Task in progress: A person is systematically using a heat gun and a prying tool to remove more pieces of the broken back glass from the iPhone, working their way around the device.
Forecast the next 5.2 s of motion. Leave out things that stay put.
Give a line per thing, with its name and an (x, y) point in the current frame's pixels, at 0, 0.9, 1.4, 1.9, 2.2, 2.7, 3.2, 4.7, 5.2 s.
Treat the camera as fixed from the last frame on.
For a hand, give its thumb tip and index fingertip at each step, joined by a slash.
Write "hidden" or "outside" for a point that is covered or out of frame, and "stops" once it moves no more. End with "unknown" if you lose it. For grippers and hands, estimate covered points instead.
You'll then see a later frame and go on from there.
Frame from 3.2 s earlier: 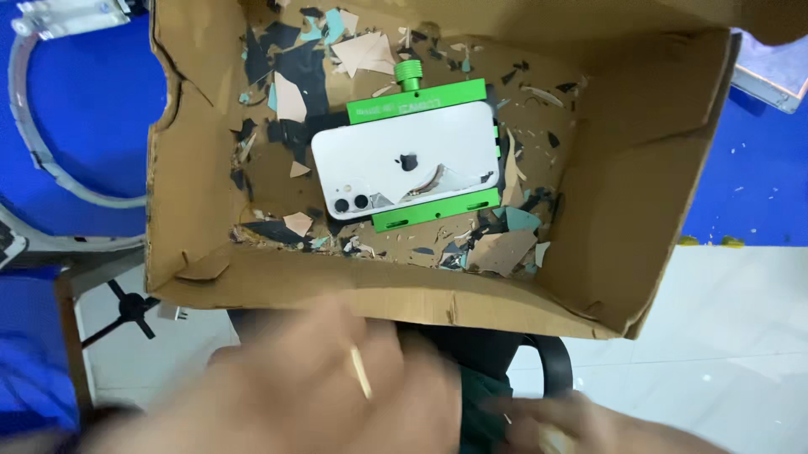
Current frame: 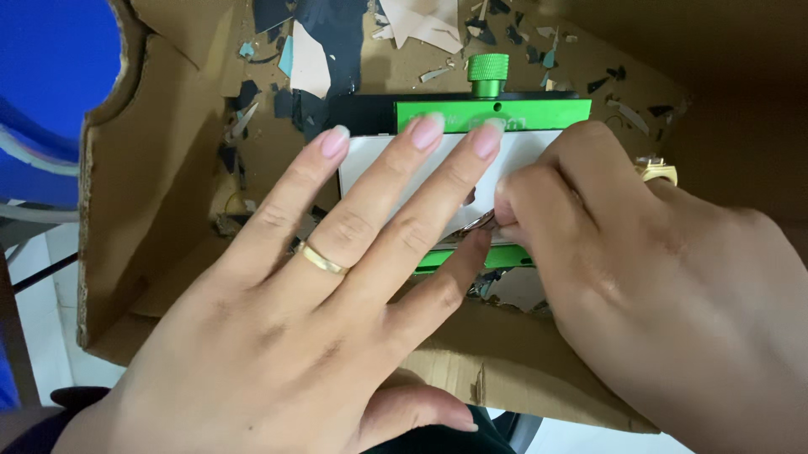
right hand: (560, 194)/(549, 219) (542, 271)/(478, 237) (566, 281)/(491, 249) (506, 245)/(508, 242) (512, 233)/(507, 235) (547, 207)/(496, 235) (463, 213)/(501, 197) (526, 257)/(480, 248) (532, 244)/(494, 239)

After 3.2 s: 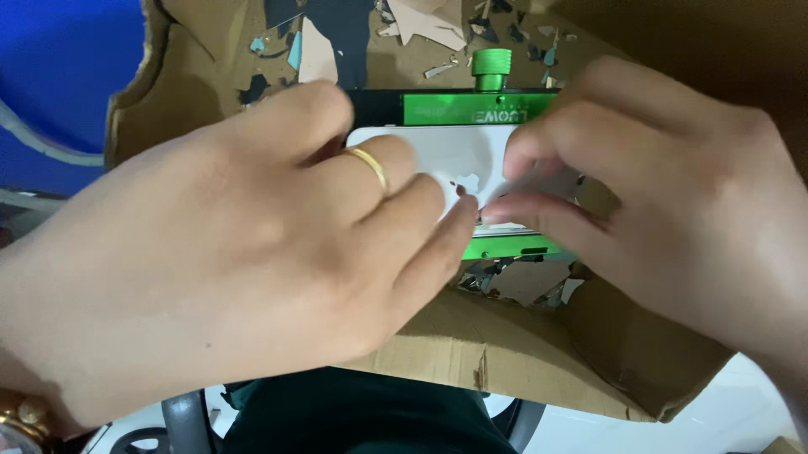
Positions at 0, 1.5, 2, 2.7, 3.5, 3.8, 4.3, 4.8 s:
left hand: (343, 242)/(455, 217) (326, 225)/(469, 244) (299, 220)/(461, 244) (299, 211)/(462, 215) (304, 217)/(455, 222) (319, 237)/(449, 250) (307, 238)/(462, 240) (311, 242)/(460, 240)
right hand: (481, 202)/(521, 185) (544, 246)/(498, 237) (551, 233)/(512, 228) (545, 259)/(502, 226) (567, 253)/(488, 237) (552, 265)/(474, 228) (584, 246)/(514, 228) (559, 231)/(505, 229)

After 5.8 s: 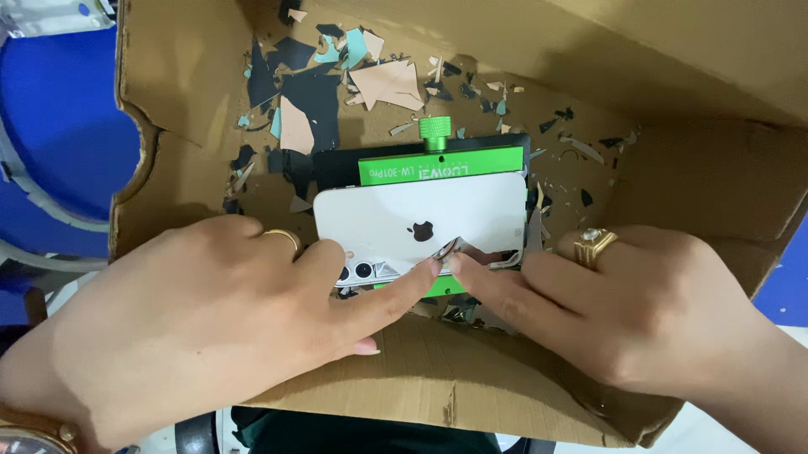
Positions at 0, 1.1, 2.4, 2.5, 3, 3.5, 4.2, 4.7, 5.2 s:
left hand: (356, 340)/(439, 274) (320, 303)/(433, 279) (314, 294)/(427, 279) (323, 306)/(425, 280) (286, 287)/(433, 287) (303, 297)/(427, 287) (170, 295)/(281, 263) (168, 278)/(300, 268) (299, 270)/(423, 274)
right hand: (512, 289)/(463, 263) (526, 288)/(457, 266) (520, 275)/(490, 270) (508, 263)/(492, 269) (500, 276)/(474, 269) (503, 269)/(497, 259) (488, 241)/(457, 267) (543, 236)/(509, 258) (507, 246)/(481, 281)

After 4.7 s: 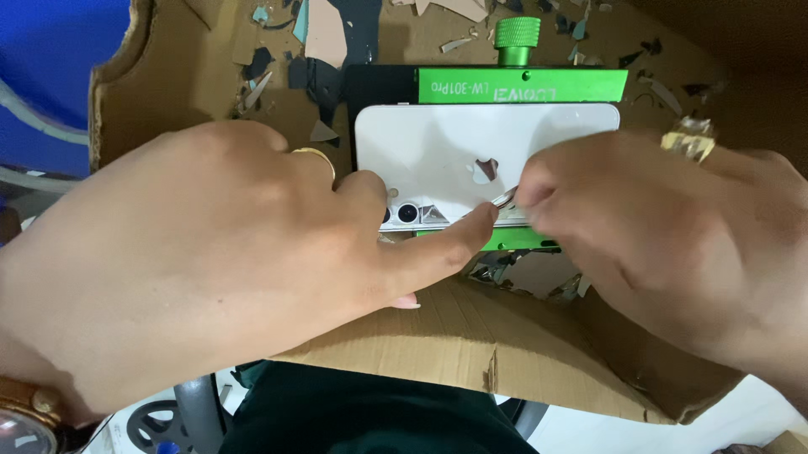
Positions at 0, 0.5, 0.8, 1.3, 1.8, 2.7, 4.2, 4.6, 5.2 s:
small shard of phone back glass: hidden hidden (516, 204) (516, 208) (516, 212) (528, 208) (526, 205) (528, 201) (553, 213)
left hand: (148, 208)/(309, 209) (306, 211)/(453, 227) (313, 225)/(460, 227) (305, 222)/(472, 222) (310, 223)/(454, 231) (299, 217)/(457, 234) (350, 292)/(465, 200) (401, 296)/(482, 161) (375, 257)/(416, 168)
right hand: (598, 194)/(556, 216) (566, 200)/(529, 240) (592, 185)/(550, 217) (562, 196)/(538, 248) (594, 210)/(546, 222) (597, 210)/(575, 254) (544, 196)/(546, 224) (556, 204)/(557, 211) (577, 213)/(594, 226)

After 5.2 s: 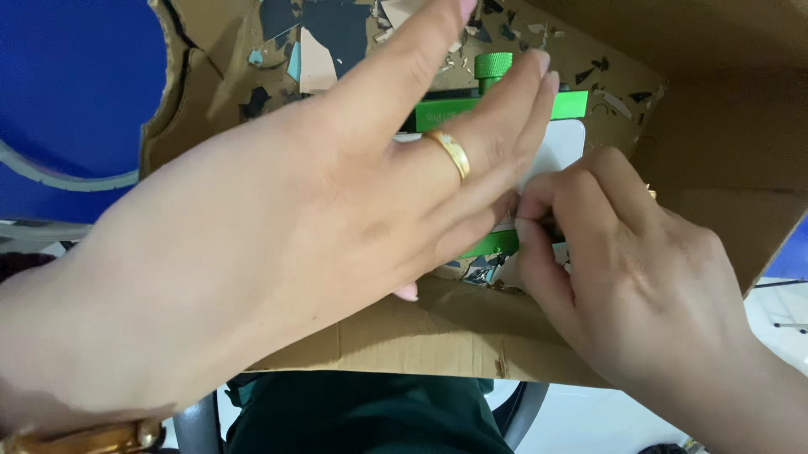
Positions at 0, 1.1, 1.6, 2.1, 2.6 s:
left hand: (364, 272)/(394, 188) (295, 167)/(291, 142) (198, 317)/(162, 276) (448, 342)/(422, 321) outside

